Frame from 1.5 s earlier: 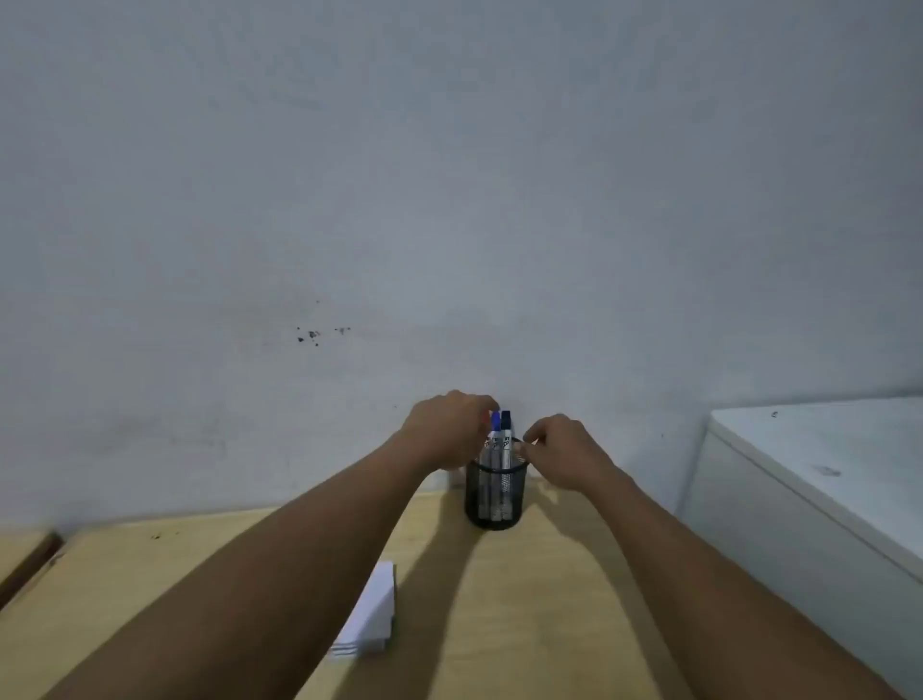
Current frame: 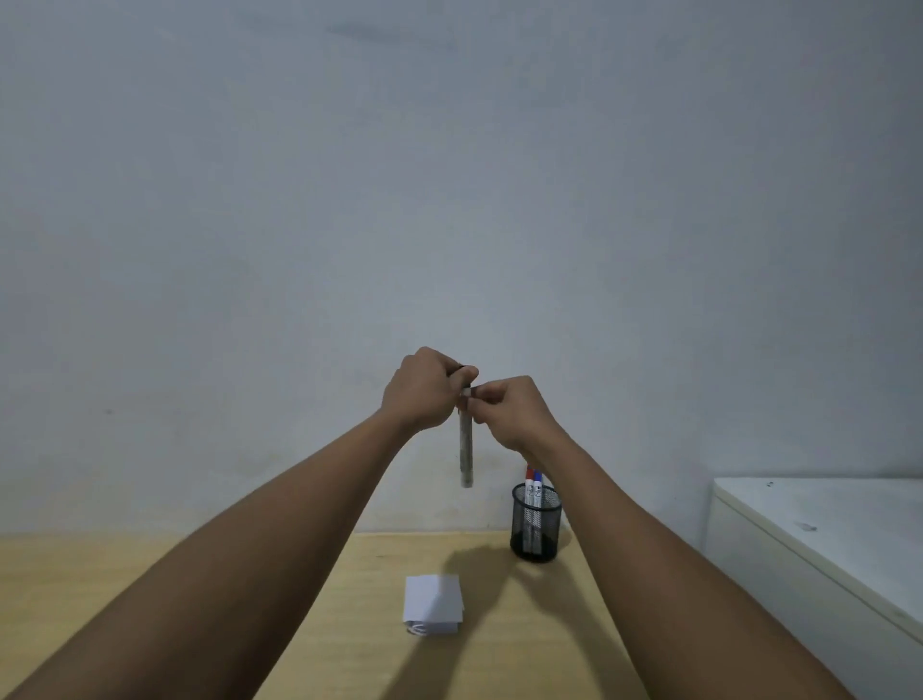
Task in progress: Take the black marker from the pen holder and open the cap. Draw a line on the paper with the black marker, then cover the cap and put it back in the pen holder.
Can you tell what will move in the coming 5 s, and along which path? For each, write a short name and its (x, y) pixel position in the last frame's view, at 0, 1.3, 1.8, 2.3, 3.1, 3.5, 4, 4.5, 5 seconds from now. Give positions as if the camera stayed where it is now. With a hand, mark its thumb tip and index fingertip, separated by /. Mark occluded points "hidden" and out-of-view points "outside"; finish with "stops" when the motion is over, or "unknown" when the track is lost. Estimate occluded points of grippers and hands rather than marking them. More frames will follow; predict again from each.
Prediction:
black marker: (466, 430) (435, 523) (441, 529) (450, 514) (444, 536) (441, 535) (440, 539) (484, 514) (495, 509)
black marker cap: (466, 384) hidden hidden (353, 583) (353, 583) (353, 583) (353, 583) (368, 567) (384, 550)
left hand: (468, 368)/(460, 401) (360, 566)/(356, 565) (404, 604)/(404, 582) (407, 630)/(417, 609) (412, 652)/(417, 595) (414, 652)/(417, 596) (413, 651)/(417, 596) (397, 593)/(389, 553) (386, 548)/(381, 552)
right hand: (463, 399)/(460, 403) (427, 496)/(434, 497) (446, 493)/(449, 494) (424, 521)/(421, 531) (416, 548)/(418, 558) (413, 550)/(416, 558) (412, 554)/(416, 563) (450, 517)/(446, 526) (462, 514)/(456, 527)

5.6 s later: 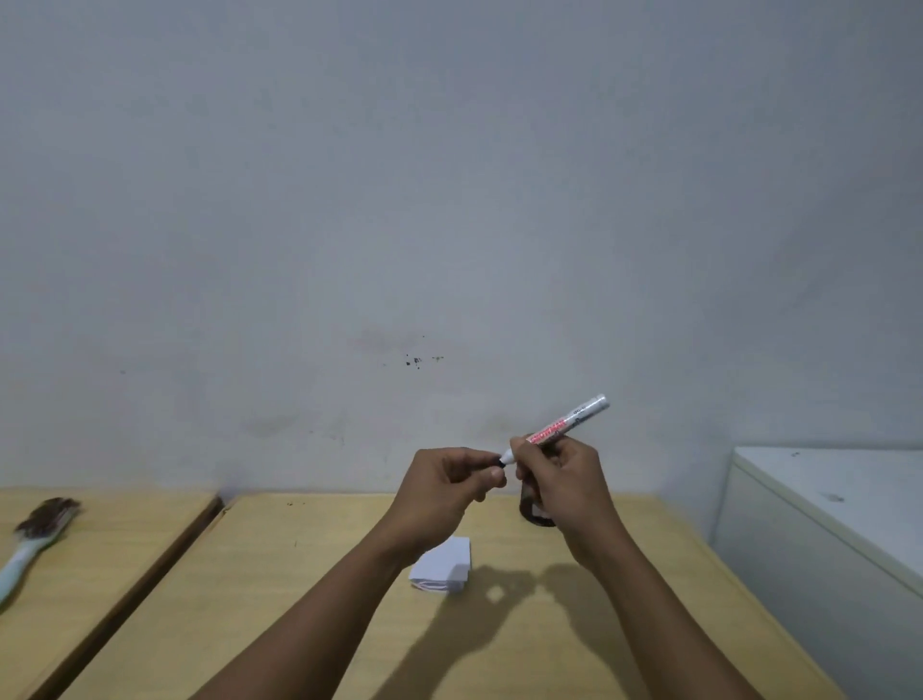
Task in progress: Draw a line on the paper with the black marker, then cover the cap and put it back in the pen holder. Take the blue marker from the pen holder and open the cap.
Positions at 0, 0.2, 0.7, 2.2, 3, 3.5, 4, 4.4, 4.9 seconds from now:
black marker: (554, 429) (569, 416) (573, 408) (552, 473) stops
black marker cap: (496, 463) (516, 449) (554, 402) hidden hidden hidden (554, 437) stops
blue marker: (546, 473) (546, 473) (546, 473) (546, 467) (531, 378) (496, 411) (490, 472) (489, 493) (458, 490)
blue marker cap: (549, 438) (549, 438) (549, 438) (554, 432) (470, 379) (436, 413) (385, 518) (380, 536) (381, 538)
left hand: (500, 469)/(506, 461) (528, 460)/(529, 443) (570, 398)/(568, 390) (554, 425)/(561, 419) (461, 368)/(470, 378) (424, 391)/(432, 435) (386, 523)/(381, 527) (377, 548)/(368, 556) (433, 587)/(432, 550)
right hand: (517, 437)/(510, 458) (530, 418)/(526, 442) (572, 414)/(570, 402) (586, 423)/(584, 393) (492, 370)/(486, 375) (457, 417)/(458, 404) (457, 484)/(454, 465) (458, 504)/(455, 488) (429, 499)/(432, 507)

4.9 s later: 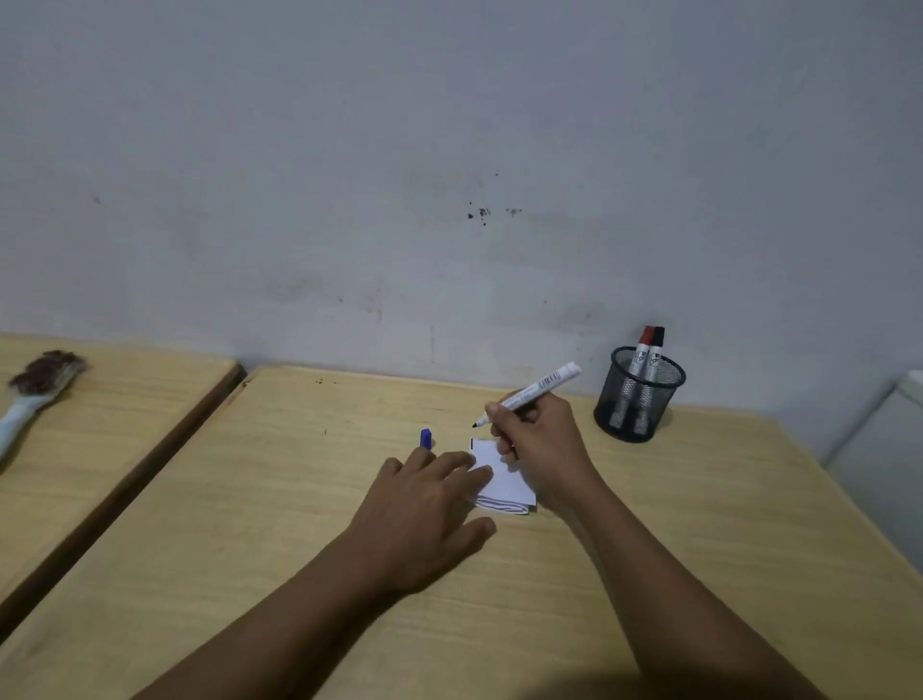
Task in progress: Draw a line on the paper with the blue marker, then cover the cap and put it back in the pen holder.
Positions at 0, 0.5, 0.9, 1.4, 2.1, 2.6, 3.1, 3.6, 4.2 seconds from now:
blue marker: (528, 394) (519, 403) (516, 404) (514, 406) (589, 386) (718, 334) outside (846, 286) (724, 325)
blue marker cap: (425, 439) (425, 439) (425, 439) (425, 439) (422, 430) (554, 361) (783, 261) (769, 249) (729, 287)
left hand: (495, 517)/(492, 467) (488, 543)/(485, 470) (489, 543)/(484, 469) (489, 543)/(484, 469) (431, 426)/(432, 431) (553, 368)/(574, 356) (792, 269)/(790, 239) (812, 247)/(791, 230) (659, 348)/(645, 315)
right hand: (491, 402)/(493, 411) (487, 410)/(491, 416) (485, 410)/(492, 413) (483, 417)/(489, 427) (548, 384)/(545, 398) (613, 328)/(607, 349) (870, 205)/(808, 267) (756, 284)/(769, 271) (706, 314)/(730, 266)

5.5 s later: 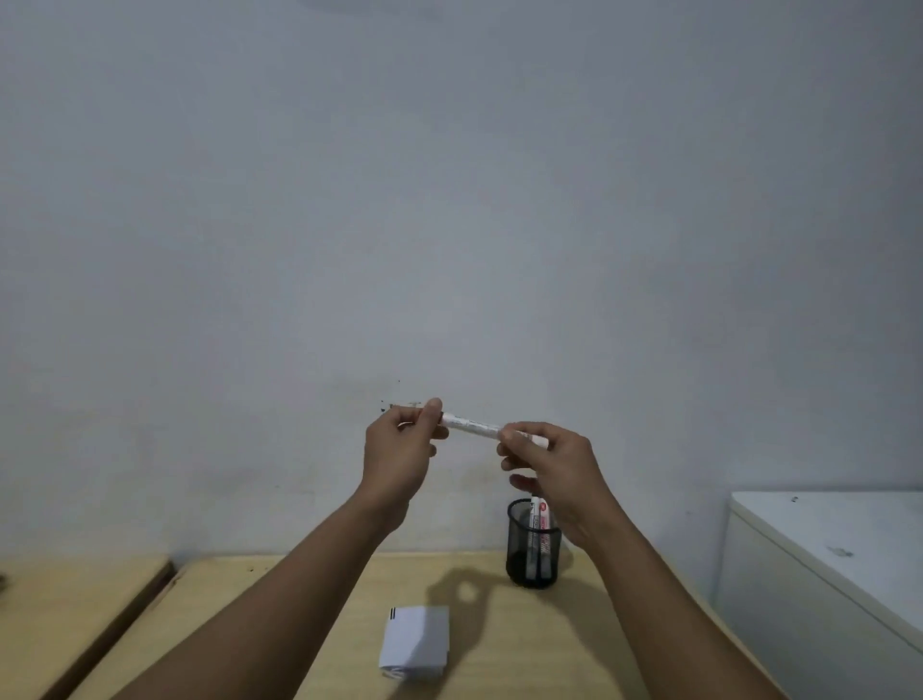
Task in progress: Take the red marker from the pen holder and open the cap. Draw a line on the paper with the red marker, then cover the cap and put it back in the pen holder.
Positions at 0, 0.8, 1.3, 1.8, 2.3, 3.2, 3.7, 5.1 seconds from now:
red marker: (475, 427) (431, 495) (444, 550) (446, 566) (431, 567) (437, 570) (436, 569) (525, 502)
red marker cap: hidden (366, 498) (352, 562) (342, 609) (341, 613) (341, 613) (341, 613) (452, 535)
left hand: (434, 398)/(439, 416) (353, 487)/(360, 515) (343, 587)/(332, 593) (349, 607)/(345, 594) (399, 685)/(404, 639) (398, 693)/(404, 635) (396, 695)/(402, 635) (440, 539)/(456, 531)
right hand: (502, 434)/(501, 433) (390, 511)/(389, 493) (414, 564)/(409, 549) (417, 584)/(415, 569) (407, 572)/(407, 588) (411, 574)/(413, 587) (410, 575)/(410, 593) (486, 495)/(480, 525)

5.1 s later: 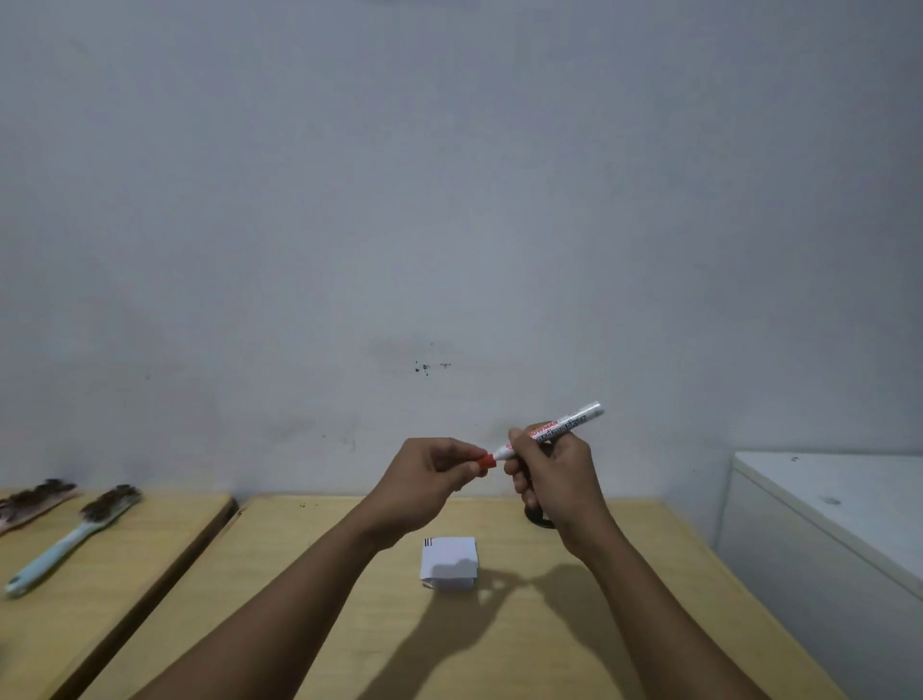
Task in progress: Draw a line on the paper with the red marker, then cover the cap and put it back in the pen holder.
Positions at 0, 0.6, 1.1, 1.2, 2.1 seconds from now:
red marker: (547, 432) (572, 411) (545, 411) (542, 424) (573, 446)
red marker cap: (485, 462) (514, 440) (504, 420) (516, 418) (576, 417)
left hand: (475, 463)/(488, 458) (520, 439)/(521, 437) (507, 412)/(504, 410) (522, 408)/(519, 407) (551, 491)/(539, 454)
right hand: (514, 428)/(508, 453) (531, 410)/(524, 437) (551, 419)/(570, 413) (544, 433)/(545, 401) (571, 435)/(573, 411)

